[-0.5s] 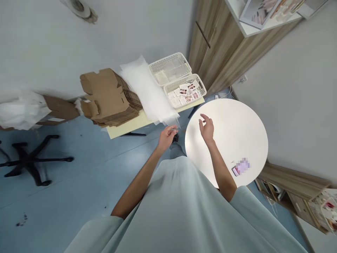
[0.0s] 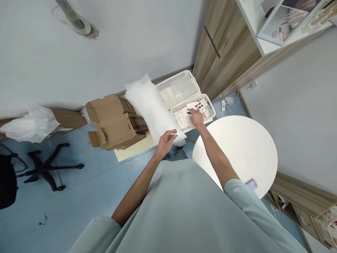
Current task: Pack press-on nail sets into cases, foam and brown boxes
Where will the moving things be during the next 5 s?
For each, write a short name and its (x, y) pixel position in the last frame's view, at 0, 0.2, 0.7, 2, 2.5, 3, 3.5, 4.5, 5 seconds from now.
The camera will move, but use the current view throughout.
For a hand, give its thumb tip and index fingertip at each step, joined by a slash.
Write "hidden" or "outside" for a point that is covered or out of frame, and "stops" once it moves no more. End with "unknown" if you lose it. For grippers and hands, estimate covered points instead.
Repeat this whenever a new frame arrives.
dark red press-on nail set: (190, 112) (188, 112) (191, 123) (243, 199) (248, 207) (240, 190) (237, 190) (233, 182) (239, 193)
left hand: (176, 135)/(177, 131) (171, 129)/(172, 126) (171, 127)/(174, 126) (236, 198)/(232, 179) (239, 196)/(235, 185) (231, 187)/(229, 171) (230, 180)/(226, 168) (225, 183)/(225, 165) (231, 182)/(229, 171)
right hand: (193, 117)/(191, 111) (193, 116)/(191, 112) (191, 123)/(191, 123) (246, 198)/(240, 196) (258, 209)/(247, 200) (245, 188)/(238, 186) (245, 189)/(239, 189) (238, 182)/(233, 182) (246, 190)/(240, 189)

